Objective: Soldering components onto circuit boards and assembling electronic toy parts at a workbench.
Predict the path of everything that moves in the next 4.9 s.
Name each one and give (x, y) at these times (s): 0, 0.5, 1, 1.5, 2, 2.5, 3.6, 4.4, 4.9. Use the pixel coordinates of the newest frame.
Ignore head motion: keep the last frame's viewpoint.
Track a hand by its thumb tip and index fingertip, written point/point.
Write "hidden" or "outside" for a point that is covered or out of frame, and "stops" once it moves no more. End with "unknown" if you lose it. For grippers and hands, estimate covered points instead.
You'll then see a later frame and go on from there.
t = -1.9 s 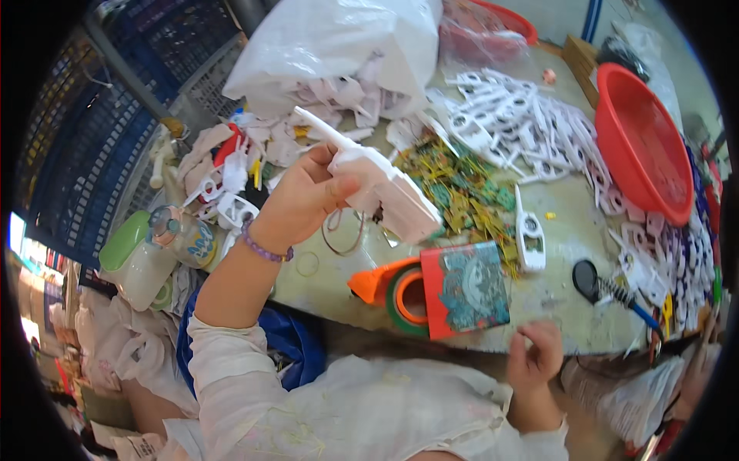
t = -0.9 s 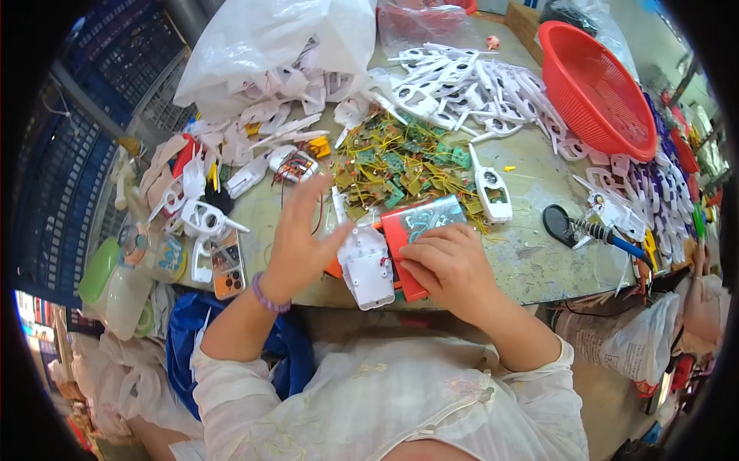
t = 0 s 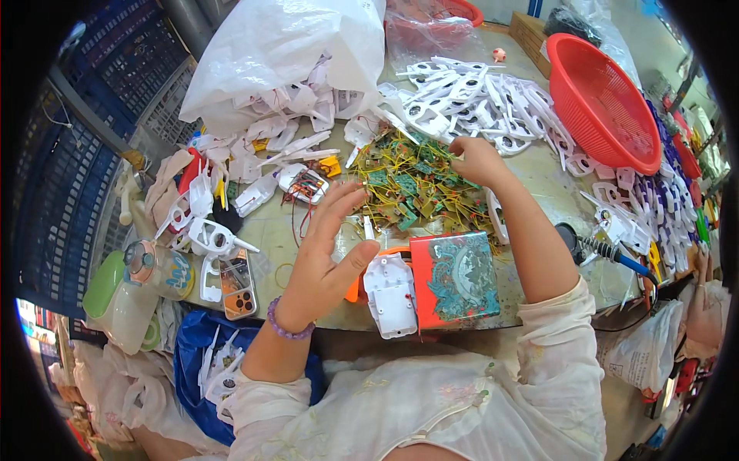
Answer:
green circuit board with yellow wires: hidden (472, 151) (485, 206) (473, 241) (477, 223) (458, 261) (452, 272) (446, 268) (453, 270)
left hand: (379, 248)/(363, 196) (397, 258)/(391, 206) (451, 216)/(456, 196) (451, 247)/(457, 216) (420, 201)/(442, 199) (447, 227)/(449, 234) (422, 298)/(425, 285) (425, 291)/(427, 282) (424, 290)/(426, 279)
right hand: (456, 162)/(454, 156) (470, 169)/(469, 141) (492, 228)/(490, 177) (560, 218)/(542, 179) (490, 235)/(492, 215) (474, 262)/(473, 250) (441, 299)/(447, 281) (446, 287)/(447, 278) (453, 322)/(452, 313)

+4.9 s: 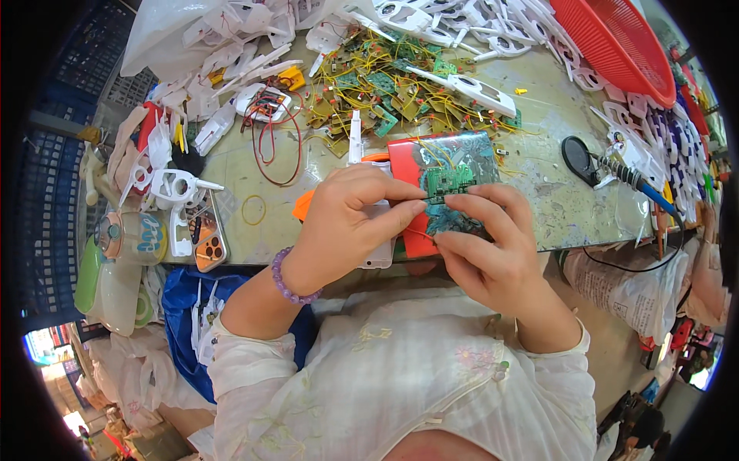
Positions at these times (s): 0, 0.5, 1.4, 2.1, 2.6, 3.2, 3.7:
green circuit board with yellow wires: (448, 182) (445, 185) (455, 181) (463, 176) (455, 179) (456, 179) (461, 181)
blue and black soldering iron: (643, 187) (643, 187) (643, 187) (643, 187) (643, 187) (642, 186) (693, 274)
left hand: (412, 209)/(414, 195) (420, 216)/(417, 203) (411, 219)/(412, 201) (413, 214)/(413, 204) (424, 208)/(429, 200) (420, 206)/(425, 203) (425, 211)/(426, 208)
right hand: (452, 250)/(450, 239) (452, 216)/(452, 202) (447, 217)/(450, 203) (459, 208)/(469, 193) (476, 181)/(482, 160) (662, 200)/(665, 196) (693, 285)/(695, 283)

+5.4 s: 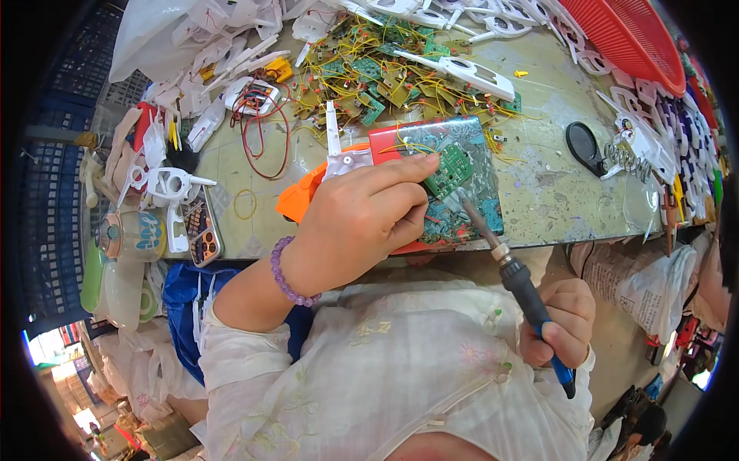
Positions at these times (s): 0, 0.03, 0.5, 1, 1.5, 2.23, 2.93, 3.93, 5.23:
green circuit board with yellow wires: (447, 171) (447, 170) (445, 171) (440, 175) (438, 171) (426, 170) (440, 166) (439, 165) (429, 167)
blue and black soldering iron: (525, 294) (528, 292) (558, 166) (487, 131) (491, 129) (473, 121) (571, 251) (534, 274) (692, 268)
left hand: (411, 201)/(412, 202) (411, 201)/(412, 202) (412, 202)/(413, 198) (410, 202)/(418, 192) (401, 206)/(410, 196) (407, 192)/(410, 181) (409, 203)/(414, 194) (407, 201)/(415, 194) (404, 195)/(410, 188)
right hand: (519, 357)/(547, 329) (525, 356)/(549, 328) (508, 202)/(518, 179) (458, 180)/(457, 150) (456, 179)/(456, 142) (450, 174)/(444, 148) (589, 316)/(585, 268) (552, 329)/(546, 290) (712, 285)/(704, 280)

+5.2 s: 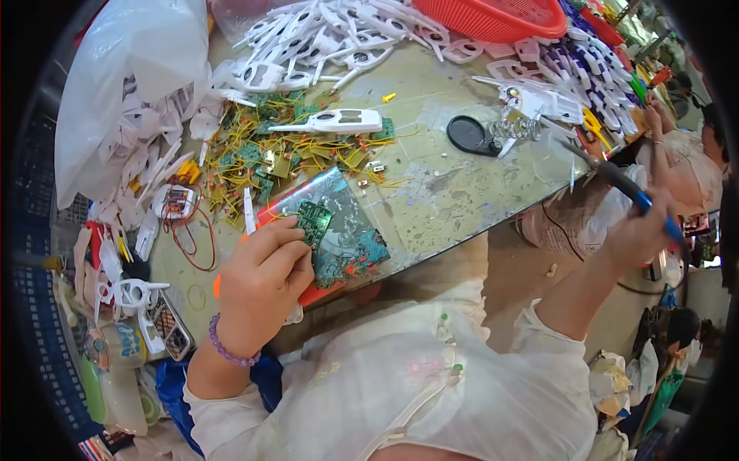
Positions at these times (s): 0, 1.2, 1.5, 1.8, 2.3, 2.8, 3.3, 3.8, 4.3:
green circuit board with yellow wires: (312, 224) (265, 267) (266, 270) (259, 263) (256, 247) (249, 254) (246, 256) hidden hidden
blue and black soldering iron: (626, 184) (540, 134) stops
white toy front shell with speaker: hidden hidden hidden hidden hidden hidden (328, 100) (330, 229) (313, 206)
left hand: (301, 254)/(301, 248) (269, 293)/(258, 242) (270, 293)/(256, 246) (269, 282)/(252, 233) (245, 239)/(245, 221) (239, 243)/(235, 226) (241, 243)/(240, 229) (286, 244)/(281, 236) (216, 231)/(213, 223)
right hand: (657, 186)/(646, 187) (376, 232)/(351, 173) (309, 247)/(285, 200) (287, 229)/(270, 215) (276, 114)/(272, 104) (348, 51)/(347, 50) (353, 8)/(347, 4) (295, 155)/(301, 139) (385, 248)/(362, 222)

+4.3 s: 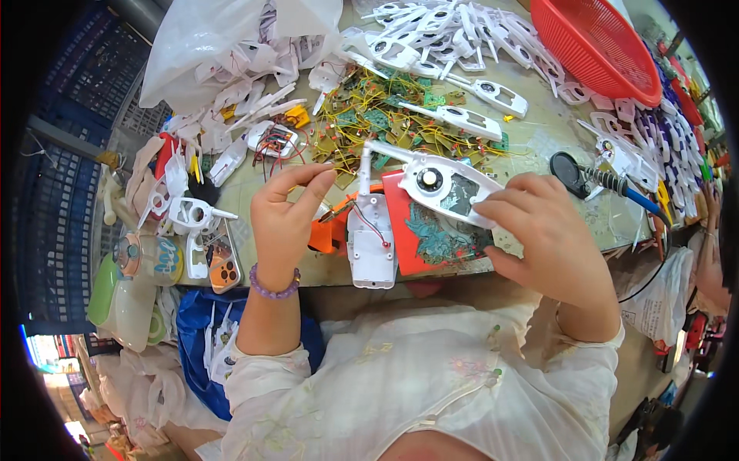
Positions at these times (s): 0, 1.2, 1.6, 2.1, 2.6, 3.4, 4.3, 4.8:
blue and black soldering iron: (629, 192) (629, 192) (629, 192) (629, 192) (629, 192) (629, 192) (690, 262) (531, 289)
white toy front shell with speaker: (442, 187) (434, 212) (433, 201) (437, 210) stops
left hand: (328, 178)/(326, 170) (419, 232)/(419, 231) (416, 231)/(421, 224) (429, 236)/(432, 229) (426, 243)/(428, 231) (427, 234)/(424, 232) (434, 234)/(430, 235) (433, 233)/(429, 234)
right hand: (493, 245)/(484, 216) (472, 206)/(463, 200) (447, 236)/(452, 226) (477, 253)/(483, 239) (449, 255)/(456, 240) (514, 243)/(537, 215) (707, 294)/(700, 290) (585, 357)/(582, 316)

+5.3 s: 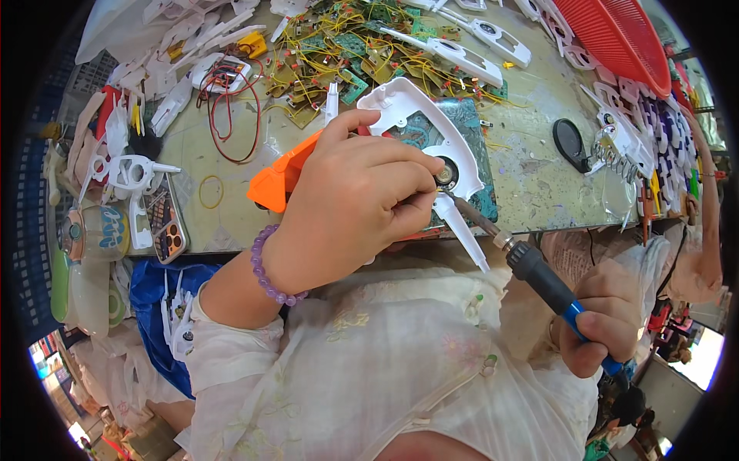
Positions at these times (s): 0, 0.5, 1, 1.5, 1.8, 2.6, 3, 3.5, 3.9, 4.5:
blue and black soldering iron: (545, 282) (543, 295) (586, 271) (592, 262) (587, 263) (567, 282) (564, 280) (557, 276) (554, 284) (670, 225)
left hand: (424, 188)/(417, 191) (420, 188)/(418, 192) (399, 216)/(439, 140) (302, 140)/(292, 95) (339, 152)/(342, 131) (413, 195)/(409, 201) (408, 200)/(405, 205) (410, 203)/(407, 207) (407, 203)/(404, 207) (407, 204)/(402, 199)
right hand: (583, 361)/(587, 318) (563, 377)/(578, 338) (609, 348)/(608, 311) (616, 322)/(610, 294) (613, 321)/(606, 295) (588, 342)/(593, 310) (585, 339)/(590, 309) (581, 338)/(587, 307) (570, 357)/(578, 319) (693, 239)/(685, 236)

